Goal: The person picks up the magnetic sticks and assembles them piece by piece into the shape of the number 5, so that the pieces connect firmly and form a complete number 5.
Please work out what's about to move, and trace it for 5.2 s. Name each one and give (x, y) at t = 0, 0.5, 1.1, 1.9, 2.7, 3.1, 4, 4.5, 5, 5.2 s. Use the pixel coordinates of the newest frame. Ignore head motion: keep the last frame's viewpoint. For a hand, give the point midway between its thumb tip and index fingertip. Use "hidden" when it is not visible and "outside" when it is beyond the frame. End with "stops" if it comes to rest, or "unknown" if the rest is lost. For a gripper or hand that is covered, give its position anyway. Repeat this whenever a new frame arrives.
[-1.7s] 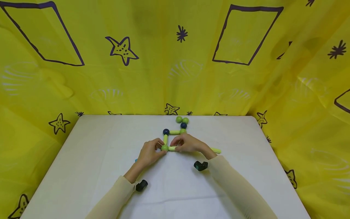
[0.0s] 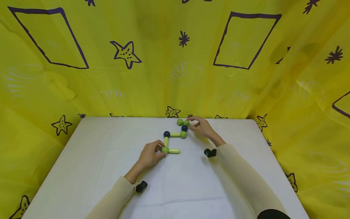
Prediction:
green magnetic ball: (186, 123) (186, 123) (186, 123) (187, 122) (195, 125) (197, 132) (187, 147) (184, 149) stops
right hand: (191, 124) (191, 121) (189, 123) (190, 122) (197, 126) (199, 134) (190, 148) (187, 150) stops

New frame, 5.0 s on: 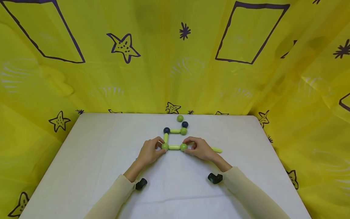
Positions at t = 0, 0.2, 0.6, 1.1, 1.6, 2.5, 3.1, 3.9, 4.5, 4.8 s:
light green magnetic stick: (217, 150) (217, 150) (217, 150) (217, 150) hidden hidden (215, 150) (214, 149) (205, 151) (199, 152)
right hand: (186, 148) (186, 148) (186, 148) (188, 146) (202, 144) (212, 146) (216, 150) (215, 149) (206, 151) (200, 152)

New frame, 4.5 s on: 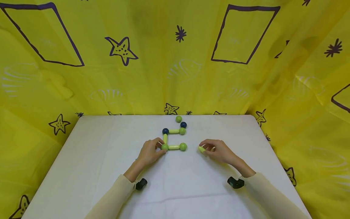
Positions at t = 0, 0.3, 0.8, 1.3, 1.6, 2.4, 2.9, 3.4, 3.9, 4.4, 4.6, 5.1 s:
light green magnetic stick: (203, 150) (197, 152) (186, 157) stops
right hand: (204, 150) (198, 152) (188, 156) (187, 155) (186, 155) (185, 156) (186, 156) (190, 154) (193, 139) (189, 122) (187, 117) (184, 116)

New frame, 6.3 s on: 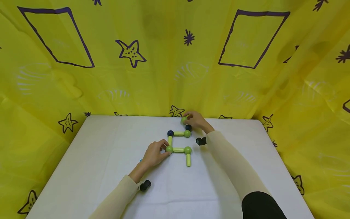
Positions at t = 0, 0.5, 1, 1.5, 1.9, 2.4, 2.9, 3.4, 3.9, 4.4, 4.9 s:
green magnetic ball: (184, 120) (189, 121) (198, 132) (200, 155) (194, 168) (193, 171) stops
left hand: (172, 150) (172, 150) (172, 150) (172, 150) (172, 150) (172, 150) (174, 148) (184, 150) (191, 156) (193, 163) (193, 163)
right hand: (186, 120) (192, 121) (201, 133) (203, 156) (197, 169) (196, 171) stops

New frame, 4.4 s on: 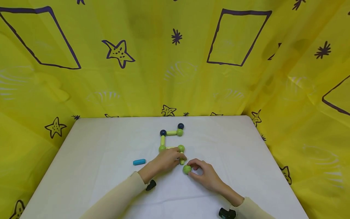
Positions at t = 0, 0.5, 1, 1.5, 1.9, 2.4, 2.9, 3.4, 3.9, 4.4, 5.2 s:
left hand: (186, 161) (186, 161) (187, 159) (186, 160) (187, 161) (186, 157) (169, 150) (150, 154) (144, 162) stops

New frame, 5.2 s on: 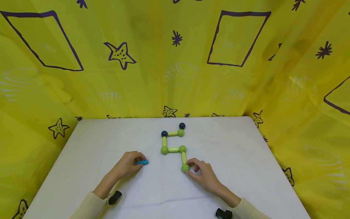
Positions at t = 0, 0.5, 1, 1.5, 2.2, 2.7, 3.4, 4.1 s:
blue magnetic stick: (142, 162) (154, 163) (169, 167) (173, 168) stops
left hand: (147, 164) (158, 164) (173, 168) (177, 169) (179, 169) (179, 168) (179, 138) (185, 122)

